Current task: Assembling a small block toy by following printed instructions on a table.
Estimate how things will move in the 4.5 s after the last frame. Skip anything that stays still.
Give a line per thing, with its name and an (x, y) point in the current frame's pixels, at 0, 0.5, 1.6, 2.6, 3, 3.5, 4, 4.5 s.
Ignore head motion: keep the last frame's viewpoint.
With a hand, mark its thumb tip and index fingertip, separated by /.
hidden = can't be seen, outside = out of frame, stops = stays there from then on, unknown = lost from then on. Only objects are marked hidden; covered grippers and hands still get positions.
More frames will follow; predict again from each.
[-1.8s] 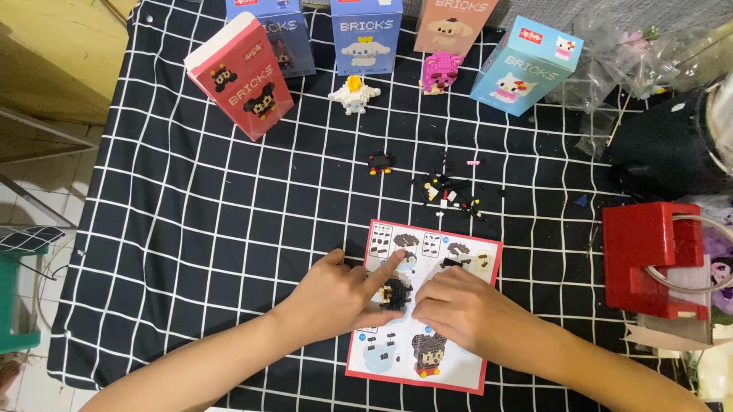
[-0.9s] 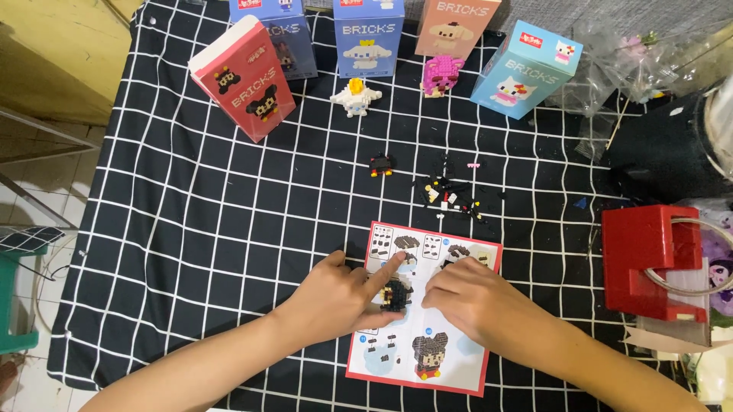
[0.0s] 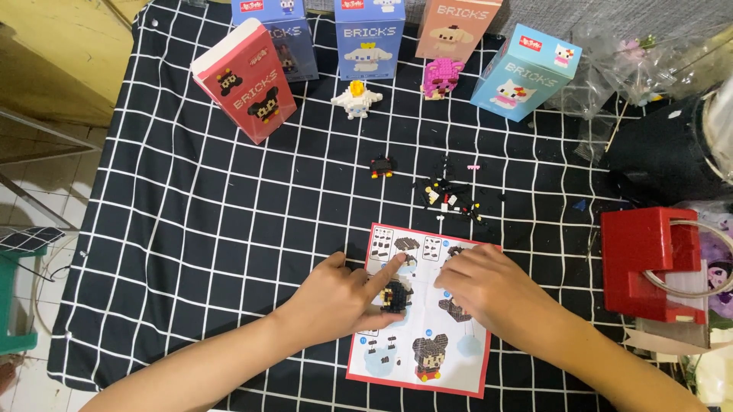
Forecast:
left hand: (401, 321)/(400, 257) (400, 321)/(399, 258) (394, 320)/(392, 275) (392, 319)/(392, 276) (392, 319)/(391, 276) (392, 319)/(391, 276) (392, 321)/(392, 275) (392, 318)/(390, 282)
right hand: (452, 292)/(441, 290) (461, 267)/(450, 261) (471, 209)/(462, 182) (467, 211)/(456, 201) (469, 209)/(458, 199) (477, 205)/(466, 194) (478, 215)/(469, 208) (469, 235)/(466, 231)

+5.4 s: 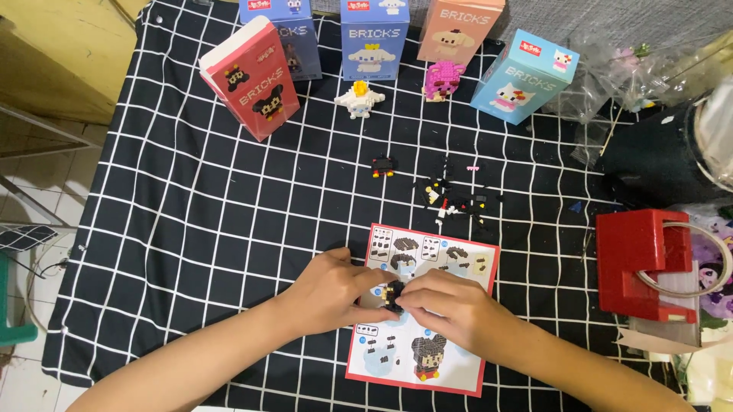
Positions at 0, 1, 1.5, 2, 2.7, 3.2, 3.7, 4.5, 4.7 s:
black and cream block toy head: (392, 295) (392, 296) (392, 296) (395, 296) (397, 295) (401, 309) (393, 272) (421, 225) (414, 228)
long thin black brick: hidden hidden hidden hidden hidden hidden hidden (469, 216) (443, 245)
left hand: (396, 322)/(390, 279) (397, 322)/(390, 279) (396, 322)/(389, 279) (394, 312)/(391, 283) (396, 315)/(403, 280) (399, 342)/(406, 294) (398, 301)/(397, 256) (419, 242)/(421, 208) (422, 248)/(415, 215)
right hand: (409, 311)/(399, 306) (412, 313)/(396, 306) (409, 314)/(396, 305) (435, 268)/(430, 267) (405, 310)/(409, 306) (411, 335)/(418, 325) (460, 231)/(452, 231) (475, 230)/(464, 204) (447, 257)/(451, 244)

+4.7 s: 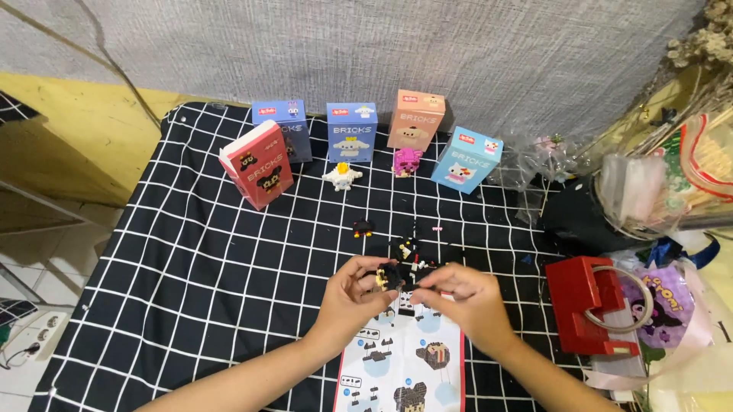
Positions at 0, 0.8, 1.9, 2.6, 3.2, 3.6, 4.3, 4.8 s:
black and cream block toy head: (388, 277) (380, 286) (380, 285) (380, 279) (380, 279) (380, 278) (385, 287) (368, 261)
long thin black brick: (412, 288) (396, 291) (393, 294) hidden hidden (425, 290) (384, 344) (422, 330)
left hand: (396, 294)/(389, 266) (393, 300)/(372, 276) (392, 301)/(376, 278) (391, 295)/(378, 272) (391, 294)/(378, 272) (388, 297)/(382, 263) (391, 305)/(387, 271) (374, 277)/(366, 246)
right hand: (417, 299)/(419, 288) (401, 303)/(403, 295) (405, 311)/(397, 294) (399, 300)/(398, 284) (400, 297)/(399, 286) (421, 303)/(418, 295) (391, 356)/(384, 358) (442, 290)/(430, 275)

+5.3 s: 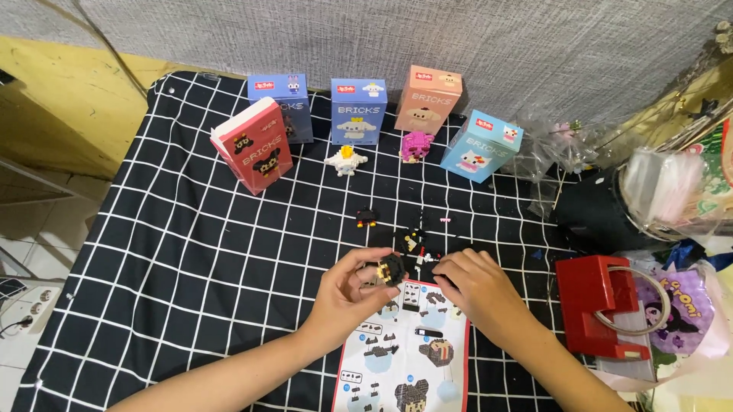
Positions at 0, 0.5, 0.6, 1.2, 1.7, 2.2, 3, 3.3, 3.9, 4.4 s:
black and cream block toy head: (389, 270) (405, 291) (405, 291) (404, 294) (403, 290) (404, 290) (387, 276) (379, 265) stops
left hand: (395, 293)/(393, 254) (405, 315)/(412, 271) (406, 315)/(412, 272) (409, 318)/(412, 275) (404, 308)/(411, 275) (400, 304)/(406, 273) (388, 288)/(393, 252) (376, 272)/(383, 240) stops
right hand: (437, 283)/(435, 274) (423, 313)/(419, 300) (419, 314)/(417, 302) (419, 311)/(411, 298) (419, 313)/(409, 302) (417, 310)/(417, 282) (446, 272)/(441, 243) (443, 269)/(436, 253) (465, 260)/(459, 253) (482, 266)/(475, 250)

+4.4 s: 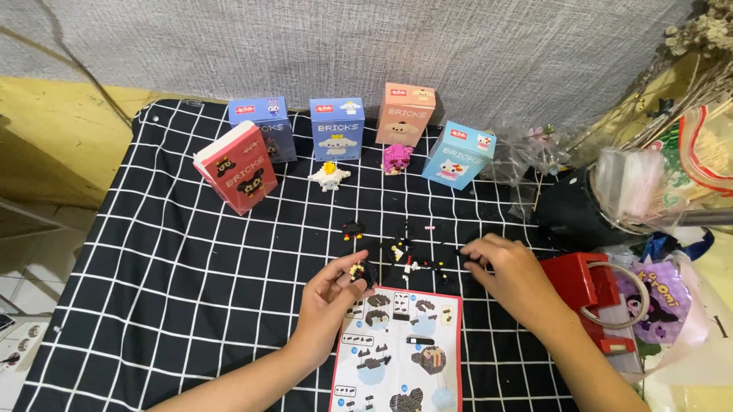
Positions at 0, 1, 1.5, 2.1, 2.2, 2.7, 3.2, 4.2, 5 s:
black and cream block toy head: (362, 274) (353, 264) (379, 279) (388, 292) (388, 293) (388, 292) (389, 295) (383, 292) (373, 285)
small flat black brick: (401, 317) (401, 316) (399, 297) hidden hidden hidden hidden hidden hidden
left hand: (362, 282)/(366, 252) (345, 266)/(356, 251) (379, 293)/(375, 266) (390, 308)/(390, 280) (391, 309)/(390, 281) (387, 304)/(391, 284) (385, 307)/(392, 284) (382, 297)/(385, 283) (373, 290)/(380, 278)
right hand: (467, 270)/(460, 255) (407, 332)/(399, 316) (405, 310)/(401, 296) (404, 306)/(397, 298) (404, 305)/(397, 297) (400, 307)/(396, 297) (401, 312)/(395, 282) (407, 286)/(390, 282) (433, 264)/(423, 252)

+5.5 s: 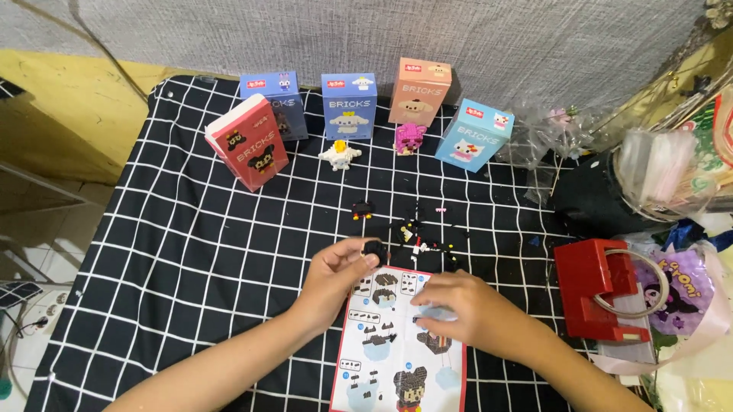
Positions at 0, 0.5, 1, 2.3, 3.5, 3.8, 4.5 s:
black and cream block toy head: (373, 252) (357, 253) (368, 264) (357, 278) stops
long thin black brick: (424, 318) (421, 316) (421, 302) (425, 284) (426, 286) (426, 286) (433, 294)
left hand: (373, 262)/(376, 246) (358, 256)/(359, 235) (366, 267)/(375, 245) (366, 303)/(360, 269) (361, 292)/(360, 266) (361, 291)/(360, 265) (355, 292)/(361, 266)
right hand: (418, 324)/(413, 310) (418, 323)/(416, 321) (425, 315)/(417, 307) (430, 295)/(421, 290) (429, 298)/(424, 293) (429, 297)/(422, 293) (454, 249)/(443, 241)

